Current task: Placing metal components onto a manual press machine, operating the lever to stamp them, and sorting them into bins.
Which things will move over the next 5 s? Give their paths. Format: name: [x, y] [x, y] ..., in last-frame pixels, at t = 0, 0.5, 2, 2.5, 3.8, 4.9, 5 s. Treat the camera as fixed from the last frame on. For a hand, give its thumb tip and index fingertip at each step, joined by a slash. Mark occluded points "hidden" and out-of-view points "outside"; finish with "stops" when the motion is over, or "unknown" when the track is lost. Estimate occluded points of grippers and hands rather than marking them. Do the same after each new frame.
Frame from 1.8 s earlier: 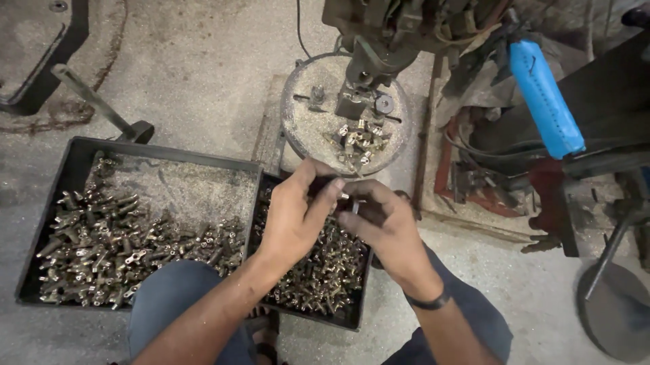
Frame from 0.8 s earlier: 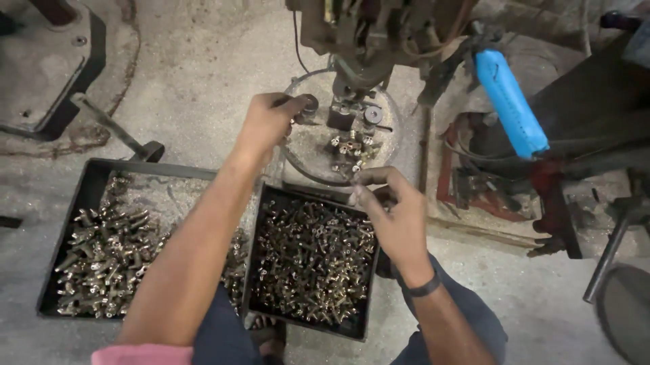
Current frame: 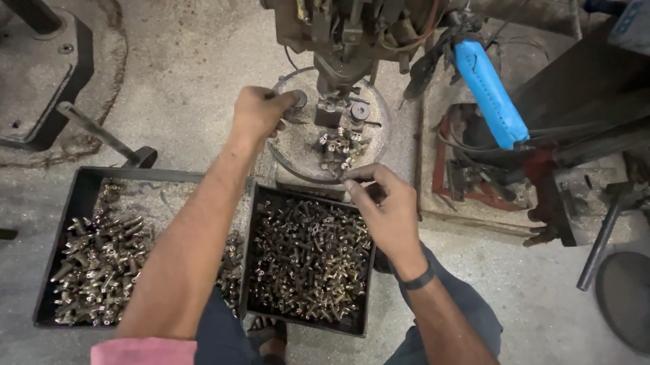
small brass component: [343, 179] [348, 177] hidden [303, 203] [296, 200] [294, 201] [290, 196]
left hand: [296, 96]/[287, 113] [310, 100]/[284, 89] [307, 108]/[286, 97] [299, 208]/[299, 212] [294, 202]/[294, 202] stops
right hand: [350, 184]/[350, 178] [354, 181]/[353, 175] [365, 176]/[364, 174] [344, 117]/[362, 97] [359, 123]/[359, 107] [391, 145]/[393, 136] [393, 144]/[397, 135]

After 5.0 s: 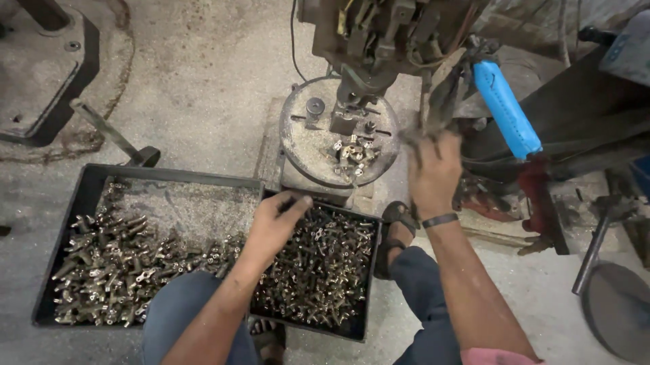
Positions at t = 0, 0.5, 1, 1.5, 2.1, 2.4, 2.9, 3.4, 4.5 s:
round steel ring gauge: hidden hidden [349, 210] [341, 215] [343, 221] [342, 217] [353, 235] [341, 222] hidden
small brass component: [307, 199] [300, 200] [328, 211] [330, 212] [331, 218] [329, 210] [341, 228] [332, 216] hidden
left hand: [307, 202]/[307, 204] [293, 200]/[303, 191] [323, 221]/[326, 200] [327, 225]/[329, 205] [327, 228]/[331, 209] [329, 226]/[331, 208] [335, 238]/[341, 217] [327, 229]/[331, 213] [343, 249]/[354, 230]
right hand: [407, 151]/[411, 142] [399, 149]/[400, 138] [355, 222]/[353, 194] [346, 232]/[347, 203] [348, 231]/[346, 219] [343, 226]/[342, 205] [356, 219]/[347, 245] [334, 235]/[345, 212] [352, 213]/[348, 229]

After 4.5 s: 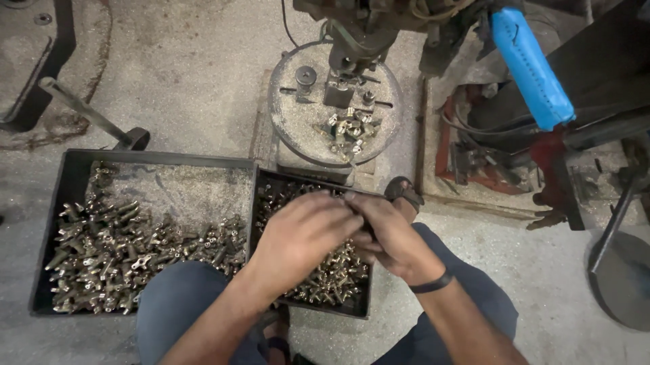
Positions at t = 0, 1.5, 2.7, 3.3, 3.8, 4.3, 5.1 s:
blue-wrapped press lever: [532, 69] [532, 69] [532, 69] [532, 69] [520, 48] [551, 18] [472, 89]
round steel ring gauge: hidden [390, 101] [394, 83] [382, 79] stops
small brass component: hidden hidden hidden hidden [336, 102] [343, 76] [343, 76]
left hand: [342, 236]/[353, 215] [311, 219]/[292, 208] [244, 216]/[244, 214] [222, 187]/[217, 188] [318, 112]/[319, 94] [304, 93]/[286, 86] [221, 219]/[218, 223]
right hand: [352, 194]/[348, 212] [388, 117]/[393, 84] [390, 94]/[395, 68] [444, 79]/[452, 69] [494, 79]/[497, 70] [529, 34]/[550, 0] [434, 94]/[424, 90]

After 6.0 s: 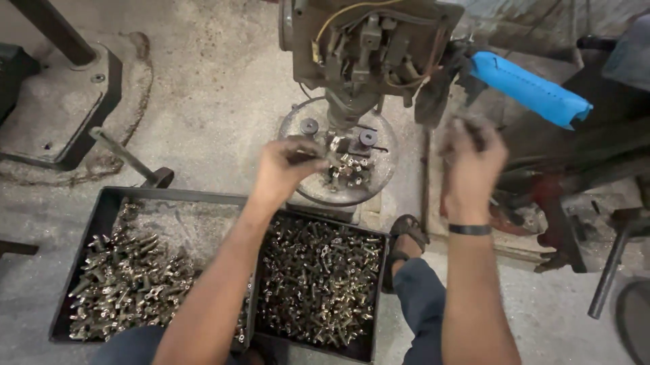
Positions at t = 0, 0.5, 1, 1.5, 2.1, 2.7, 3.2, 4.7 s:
blue-wrapped press lever: [530, 89] [462, 125] [447, 127] [533, 96] [533, 96] [442, 124] [458, 139] [444, 121]
small brass component: [333, 152] [350, 137] [350, 137] [346, 136] hidden hidden hidden hidden
small brass component: hidden hidden hidden [219, 215] [338, 140] [344, 135] [344, 135] hidden
left hand: [323, 165]/[322, 152] [263, 176]/[252, 175] [230, 251]/[230, 250] [234, 221]/[220, 213] [335, 153]/[329, 141] [245, 270]/[242, 260] [236, 259]/[236, 259] [243, 234]/[240, 234]
right hand: [455, 128]/[457, 121] [455, 121]/[529, 100] [433, 132]/[435, 124] [349, 149]/[358, 139] [529, 112]/[548, 95] [412, 123]/[469, 92] [413, 145]/[407, 129] [422, 123]/[462, 102]

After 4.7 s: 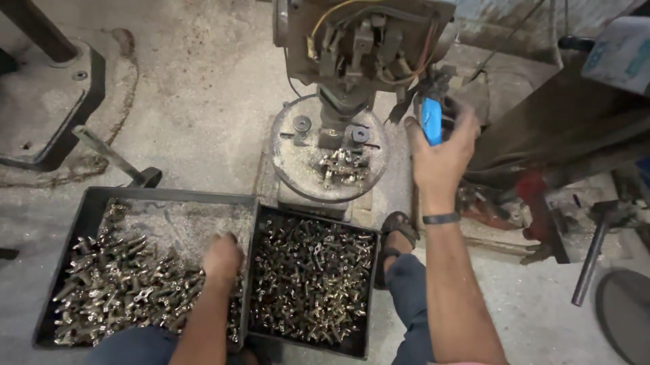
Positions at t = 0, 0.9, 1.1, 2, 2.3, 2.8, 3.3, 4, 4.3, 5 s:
blue-wrapped press lever: [432, 121] [476, 125] [476, 125] [476, 125] [476, 125] [476, 125] [453, 121] [442, 144] [494, 124] [494, 124]
bunch of brass components: [343, 166] [343, 166] [343, 166] [360, 168] hidden hidden hidden hidden hidden hidden
small brass component: hidden hidden hidden hidden hidden [319, 161] [334, 133] [334, 133] [337, 137] [330, 170]
left hand: [233, 236]/[230, 236] [239, 264]/[239, 265] [233, 255]/[234, 259] [229, 264]/[227, 264] [219, 260]/[217, 261] [310, 170]/[307, 158] [280, 160]/[273, 157] [227, 264]/[227, 265] [235, 266]/[228, 261] [320, 153]/[316, 143]
right hand: [410, 123]/[448, 103] [341, 146]/[348, 133] [339, 142]/[347, 137] [349, 183]/[352, 165] [384, 161]/[388, 149] [432, 134]/[436, 123] [426, 125]/[470, 99] [438, 130]/[409, 128] [341, 152]/[347, 142] [512, 113]/[511, 111]

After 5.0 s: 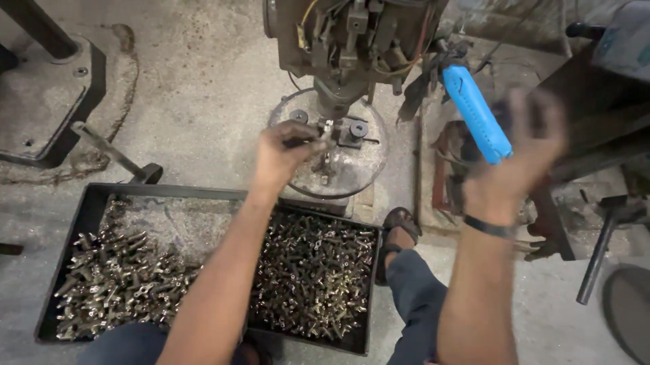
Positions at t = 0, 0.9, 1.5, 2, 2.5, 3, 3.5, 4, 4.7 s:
blue-wrapped press lever: [476, 114] [433, 128] [528, 70] [500, 97] [433, 108] [483, 107] [483, 107] [447, 122] [435, 103]
small brass component: [327, 132] [329, 124] [339, 149] [344, 160] [344, 160] [344, 160] hidden hidden hidden
small brass component: hidden hidden [279, 146] [333, 122] [336, 124] [336, 124] hidden hidden hidden
small brass component: hidden hidden hidden hidden hidden [213, 215] [313, 146] [332, 120] [332, 120]
left hand: [318, 143]/[314, 133] [228, 259]/[230, 259] [270, 154]/[271, 141] [322, 132]/[302, 127] [235, 268]/[233, 262] [223, 217]/[213, 210] [305, 153]/[304, 138] [314, 138]/[299, 138] [229, 213]/[223, 215]
right hand: [514, 98]/[514, 97] [431, 112]/[414, 113] [350, 160]/[355, 147] [581, 94]/[600, 76] [413, 106]/[440, 89] [349, 140]/[353, 125] [378, 145]/[381, 135] [470, 91]/[517, 68] [409, 111]/[439, 93]

